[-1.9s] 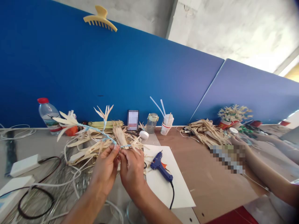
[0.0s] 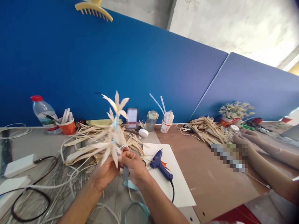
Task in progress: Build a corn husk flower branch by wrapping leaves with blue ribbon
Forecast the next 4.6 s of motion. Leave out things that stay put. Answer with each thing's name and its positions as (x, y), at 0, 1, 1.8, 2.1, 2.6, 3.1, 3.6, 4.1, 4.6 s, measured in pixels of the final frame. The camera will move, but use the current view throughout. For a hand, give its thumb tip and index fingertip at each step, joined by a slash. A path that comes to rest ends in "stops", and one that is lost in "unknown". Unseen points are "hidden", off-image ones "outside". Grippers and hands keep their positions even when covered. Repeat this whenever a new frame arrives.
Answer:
corn husk flower branch: (115, 131) (117, 140) (120, 133) (121, 133) (113, 137) (121, 135) (106, 133) (116, 133) (118, 134)
light blue ribbon: (131, 185) (131, 188) (136, 187) (130, 189) (130, 187) (127, 189) (144, 194) (113, 198) (134, 184)
left hand: (123, 152)/(122, 152) (119, 157)/(119, 158) (120, 156)/(121, 155) (126, 153)/(127, 148) (122, 152)/(121, 153) (127, 153)/(125, 150) (121, 154)/(121, 156) (124, 153)/(123, 150) (122, 152)/(123, 150)
right hand: (118, 157)/(122, 162) (118, 161)/(120, 165) (117, 159)/(121, 165) (125, 154)/(123, 156) (119, 157)/(121, 163) (126, 154)/(122, 157) (120, 161)/(121, 164) (122, 158)/(119, 160) (122, 156)/(123, 161)

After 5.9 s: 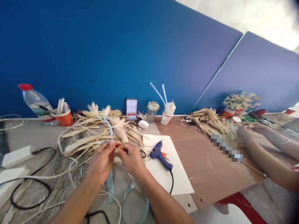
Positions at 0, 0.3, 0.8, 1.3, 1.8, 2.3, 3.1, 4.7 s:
corn husk flower branch: (110, 126) (109, 119) (111, 124) (104, 129) (100, 128) (94, 121) (105, 128) (88, 133)
light blue ribbon: (132, 187) (133, 178) (132, 180) (132, 178) (129, 178) (129, 177) (134, 184) (132, 177)
right hand: (117, 151)/(117, 154) (116, 151)/(120, 152) (117, 153)/(120, 151) (119, 146)/(121, 150) (120, 144)/(124, 149) (120, 149)/(118, 149) (128, 147)/(123, 146) (123, 145)/(122, 151)

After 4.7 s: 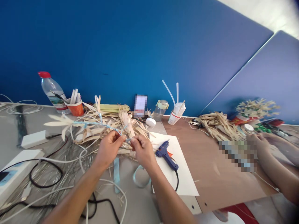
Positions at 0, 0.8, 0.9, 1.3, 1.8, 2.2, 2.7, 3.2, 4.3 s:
corn husk flower branch: (100, 124) (90, 129) (91, 129) (104, 129) (109, 126) (113, 124) (113, 123) (113, 124) (121, 120)
light blue ribbon: (140, 171) (126, 168) (129, 165) (131, 166) (136, 163) (135, 165) (134, 166) (133, 166) (127, 181)
left hand: (126, 136)/(123, 139) (119, 131)/(116, 135) (119, 130)/(116, 133) (126, 136)/(122, 138) (128, 138)/(125, 140) (131, 140)/(125, 145) (131, 140)/(125, 144) (131, 141)/(127, 145) (125, 139)/(125, 139)
right hand: (132, 139)/(132, 145) (126, 159)/(123, 163) (130, 146)/(127, 147) (131, 139)/(128, 136) (145, 133)/(142, 131) (130, 144)/(128, 147) (129, 146)/(130, 148) (129, 148)/(132, 149) (124, 146)/(127, 150)

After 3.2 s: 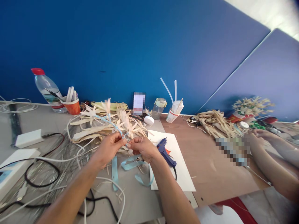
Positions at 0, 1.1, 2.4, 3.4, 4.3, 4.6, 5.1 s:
corn husk flower branch: (110, 122) (118, 118) (116, 119) (108, 118) (112, 119) (109, 120) (123, 117)
light blue ribbon: (131, 164) (125, 178) (117, 175) (116, 175) (131, 183) stops
left hand: (128, 139)/(124, 144) (122, 137)/(123, 137) (123, 135)/(122, 135) (122, 134)/(120, 136) (123, 134)/(122, 134) (126, 135)/(124, 136) (128, 136)/(125, 135)
right hand: (126, 146)/(130, 147) (121, 144)/(124, 148) (124, 142)/(122, 146) (124, 144)/(122, 148) (123, 142)/(125, 146) stops

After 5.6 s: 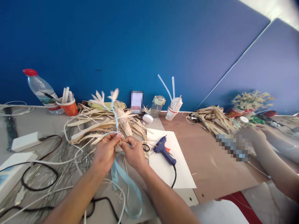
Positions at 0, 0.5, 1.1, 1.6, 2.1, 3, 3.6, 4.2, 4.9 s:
corn husk flower branch: (115, 117) (98, 115) (111, 117) (112, 115) (113, 112) (110, 112) (92, 120) (87, 119) (84, 127)
light blue ribbon: (129, 182) (124, 182) (125, 181) (132, 185) (126, 182) (126, 186) (132, 193) (130, 191) (129, 188)
left hand: (123, 135)/(119, 136) (119, 131)/(119, 134) (120, 133)/(121, 135) (125, 136)/(122, 136) (121, 133)/(122, 134) (121, 133)/(122, 135) (126, 135)/(123, 139) (120, 132)/(119, 135) (120, 133)/(114, 133)
right hand: (121, 143)/(121, 147) (124, 141)/(126, 144) (122, 146)/(125, 148) (126, 143)/(123, 145) (123, 142)/(125, 145) (122, 145)/(125, 147) (126, 141)/(126, 142) (124, 142)/(122, 141) (119, 149)/(119, 150)

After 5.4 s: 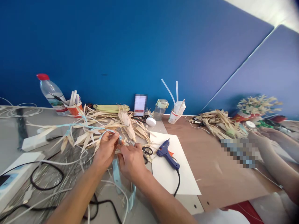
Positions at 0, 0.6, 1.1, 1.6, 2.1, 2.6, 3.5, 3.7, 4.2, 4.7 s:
corn husk flower branch: (86, 127) (87, 122) (100, 122) (103, 122) (101, 123) (99, 123) (96, 124) stops
light blue ribbon: (132, 193) (133, 190) (134, 177) (133, 176) (132, 174) (130, 174) (128, 175) (128, 173) stops
blue hot glue gun: (167, 154) (167, 154) (167, 154) (167, 154) (167, 154) (168, 152) (170, 149) (184, 147) (146, 152) (142, 152)
left hand: (121, 133)/(117, 134) (121, 133)/(116, 134) (129, 137)/(125, 139) (129, 138)/(126, 140) (127, 136)/(124, 139) (125, 136)/(122, 139) (123, 136)/(122, 139) (122, 136)/(121, 139) (120, 135)/(119, 138) (120, 135)/(120, 138)
right hand: (120, 155)/(117, 149) (118, 155)/(114, 155) (125, 144)/(126, 143) (127, 144)/(129, 146) (128, 143)/(129, 145) (150, 137)/(150, 136) (171, 154)/(170, 151) (184, 146)/(178, 149) (146, 153)/(141, 155) (145, 154)/(138, 157)

